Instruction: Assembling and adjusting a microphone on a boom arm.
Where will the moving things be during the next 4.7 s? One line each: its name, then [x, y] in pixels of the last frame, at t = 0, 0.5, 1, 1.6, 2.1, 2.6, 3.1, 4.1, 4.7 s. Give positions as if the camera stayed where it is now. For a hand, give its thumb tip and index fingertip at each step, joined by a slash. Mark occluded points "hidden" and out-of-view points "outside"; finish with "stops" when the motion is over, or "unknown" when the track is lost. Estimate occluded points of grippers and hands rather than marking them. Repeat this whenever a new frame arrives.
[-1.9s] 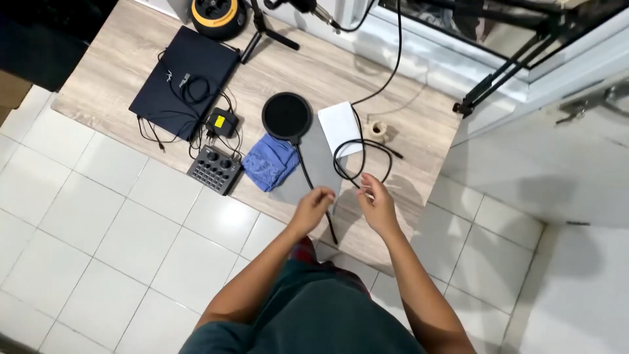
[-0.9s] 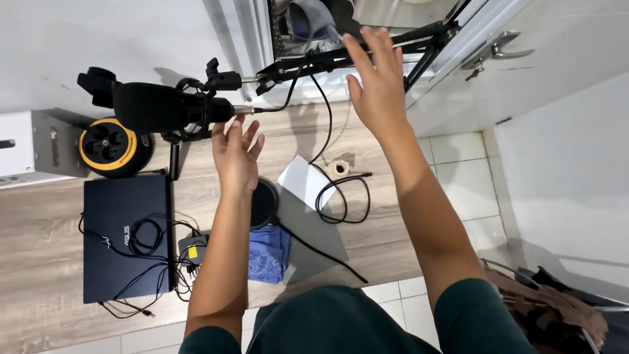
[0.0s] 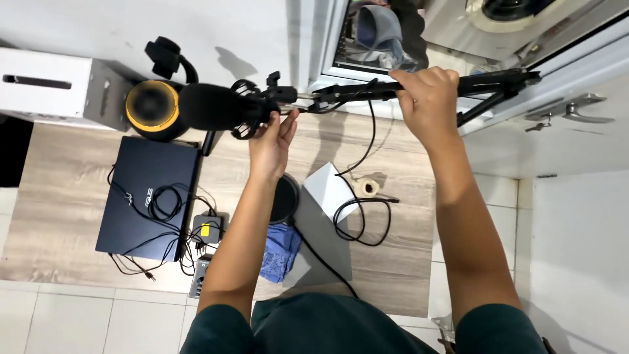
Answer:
black microphone with foam cover and shock mount: [228, 108] [231, 110] [234, 104] [235, 106] [276, 219] [371, 301] outside [464, 347] [391, 279]
black scissor boom arm: [428, 87] [422, 90] [427, 91] [421, 93] [458, 123] [481, 156] [513, 205] [513, 211] [480, 166]
left hand: [277, 115]/[280, 110] [278, 116]/[280, 108] [281, 117]/[283, 111] [219, 129]/[199, 95] [284, 256]/[261, 202] [357, 318]/[353, 288] [425, 353]/[439, 340] [490, 252]/[480, 220] [437, 210]/[443, 193]
right hand: [399, 92]/[392, 77] [377, 110]/[398, 94] [380, 109]/[405, 96] [376, 110]/[394, 79] [414, 153]/[419, 128] [454, 231]/[463, 205] [510, 353]/[497, 301] [481, 331]/[465, 305] [409, 283]/[412, 239]

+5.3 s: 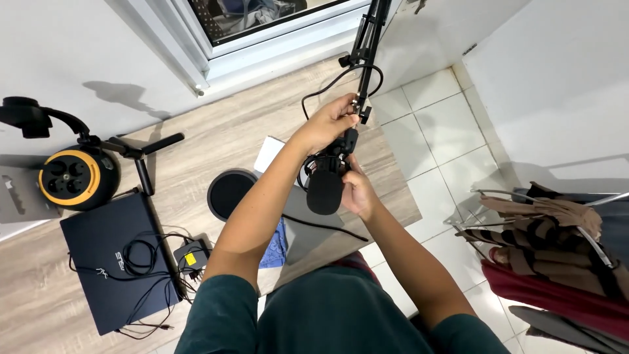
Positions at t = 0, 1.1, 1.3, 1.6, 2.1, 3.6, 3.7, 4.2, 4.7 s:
black microphone with foam cover and shock mount: [326, 181] [319, 173] [317, 176] [310, 177] [316, 186] [299, 172] [304, 182] [293, 178] [302, 183]
black scissor boom arm: [371, 49] [363, 39] [365, 41] [365, 42] [366, 45] [365, 48] [364, 46] [360, 46] [359, 44]
left hand: [357, 118]/[359, 96] [324, 155]/[321, 144] [318, 157]/[318, 144] [310, 155]/[312, 147] [310, 156]/[317, 153] [280, 151]/[292, 143] [285, 167]/[297, 155] [271, 167]/[285, 160] [280, 171]/[291, 164]
right hand: [344, 180]/[336, 145] [370, 13]/[365, 18] [356, 17]/[360, 25] [356, 29]/[363, 28] [358, 25]/[365, 24] [360, 24]/[363, 27] [361, 25]/[365, 28] [363, 20]/[364, 24] [338, 118]/[341, 114]

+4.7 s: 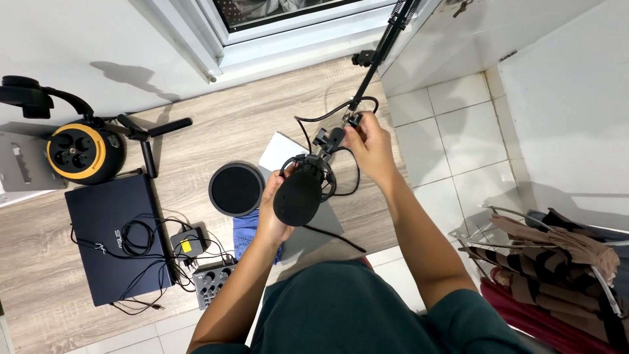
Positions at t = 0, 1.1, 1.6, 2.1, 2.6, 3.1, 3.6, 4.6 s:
black microphone with foam cover and shock mount: [301, 191] [297, 193] [306, 188] [303, 183] [321, 177] [318, 170] [328, 185] [344, 177]
black scissor boom arm: [383, 49] [381, 48] [389, 53] [385, 54] [393, 56] [397, 59] [394, 58] [390, 49]
left hand: [280, 175]/[292, 169] [276, 177]/[289, 173] [282, 167]/[292, 156] [283, 169]/[290, 162] [300, 174]/[307, 167] [297, 163]/[298, 144] [331, 165]/[322, 117] [363, 213]/[357, 204]
right hand: [348, 127]/[353, 122] [346, 127]/[350, 128] [368, 132]/[357, 133] [362, 134]/[353, 137] [369, 141]/[359, 142] [368, 145]/[357, 135] [374, 143]/[358, 131] [364, 137]/[355, 124]

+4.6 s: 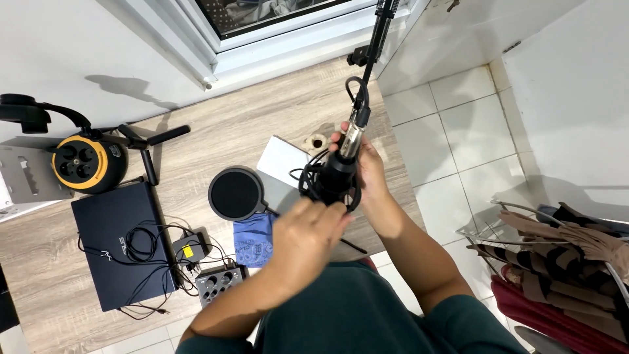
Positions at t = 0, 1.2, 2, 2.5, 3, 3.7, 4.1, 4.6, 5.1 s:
black microphone with foam cover and shock mount: [331, 180] [326, 183] [291, 193] [274, 204] [335, 253] [306, 220] [305, 214] [312, 211] [313, 207]
black scissor boom arm: [374, 47] [386, 40] [381, 40] [380, 42] [380, 66] [384, 61] [375, 66] stops
left hand: [347, 217]/[340, 209] [327, 215]/[311, 176] [287, 224]/[277, 183] [259, 240]/[252, 197] [298, 321]/[292, 217] [245, 246]/[274, 227] [244, 243]/[274, 220] [280, 219]/[292, 192] [337, 199]/[341, 171]
right hand: [353, 138]/[344, 125] [353, 138]/[346, 120] [360, 71]/[356, 58] [347, 105]/[348, 87] [370, 96]/[359, 88] [365, 103]/[358, 98] [382, 148]/[399, 107] [344, 183]/[362, 134] [323, 187]/[335, 125]

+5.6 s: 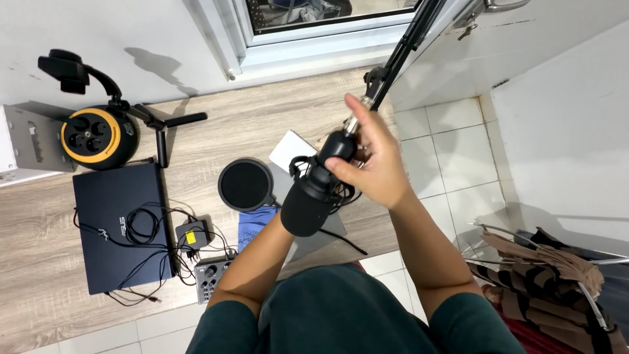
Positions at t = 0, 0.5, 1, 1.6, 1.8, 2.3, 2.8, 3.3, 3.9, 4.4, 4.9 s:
black microphone with foam cover and shock mount: [318, 183] [305, 187] [305, 178] [304, 169] [297, 168] [302, 167] [303, 167] [308, 159] [315, 151] [315, 146] [317, 145]
black scissor boom arm: [401, 54] [401, 56] [395, 57] [390, 61] [388, 63] [385, 66] [379, 71] [377, 74] [381, 73] [378, 75] [376, 78]
left hand: [341, 179]/[348, 153] [336, 183]/[344, 162] [342, 164]/[342, 139] [335, 155]/[338, 137] [333, 153]/[335, 137] [330, 155]/[334, 135] [336, 151]/[336, 129] [338, 147]/[336, 122] [337, 153]/[341, 139] [339, 153]/[338, 142] [340, 151]/[334, 145]
right hand: [331, 160]/[349, 97] [403, 41]/[430, 33] [389, 55]/[415, 38] [383, 58]/[413, 38] [384, 59]/[413, 41] [381, 62]/[412, 44] [368, 83]/[377, 68] [366, 84]/[374, 70] [364, 106]/[382, 89] [343, 145]/[355, 124] [346, 131]/[345, 144]

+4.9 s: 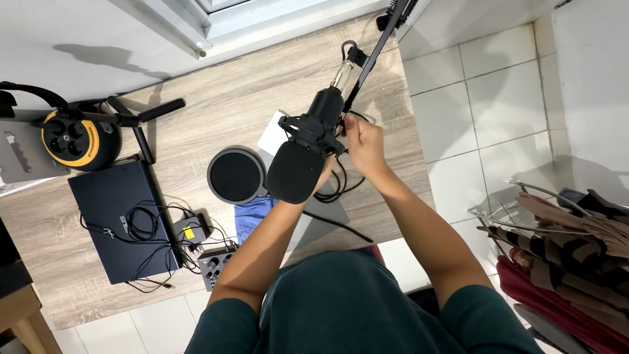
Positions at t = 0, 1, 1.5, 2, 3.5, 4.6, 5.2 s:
left hand: [335, 148]/[328, 142] [337, 148]/[331, 141] [340, 153]/[337, 140] [356, 166]/[352, 147] [347, 166]/[340, 153] [346, 167]/[340, 156] [348, 162]/[342, 146]
right hand: [345, 119]/[345, 132] [341, 129]/[355, 116] [358, 107]/[348, 135] [350, 141]/[361, 117] [358, 111]/[338, 125] [349, 116]/[337, 127] [363, 117]/[348, 130]

